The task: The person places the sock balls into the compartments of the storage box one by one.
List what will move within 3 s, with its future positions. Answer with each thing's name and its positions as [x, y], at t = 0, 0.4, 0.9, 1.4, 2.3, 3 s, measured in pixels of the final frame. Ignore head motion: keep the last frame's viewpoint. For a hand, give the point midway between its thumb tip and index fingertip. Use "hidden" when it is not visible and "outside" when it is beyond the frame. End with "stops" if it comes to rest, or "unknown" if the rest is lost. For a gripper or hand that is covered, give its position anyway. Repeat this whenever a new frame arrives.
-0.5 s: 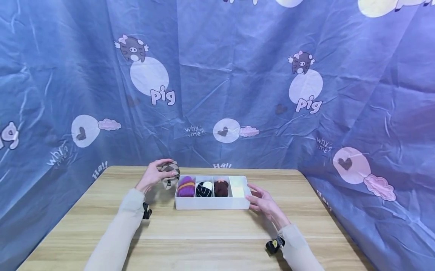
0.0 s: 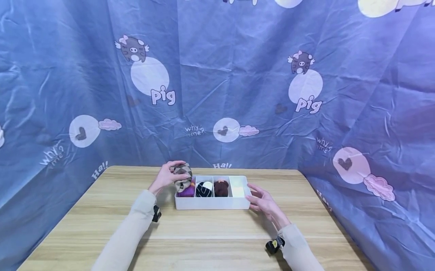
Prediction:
beige and brown checkered sock ball: [182, 176] [191, 176] [203, 177] [210, 180] [229, 180] [237, 183]
left hand: [189, 171] [199, 171] [210, 172] [217, 174] [235, 173] [244, 177]

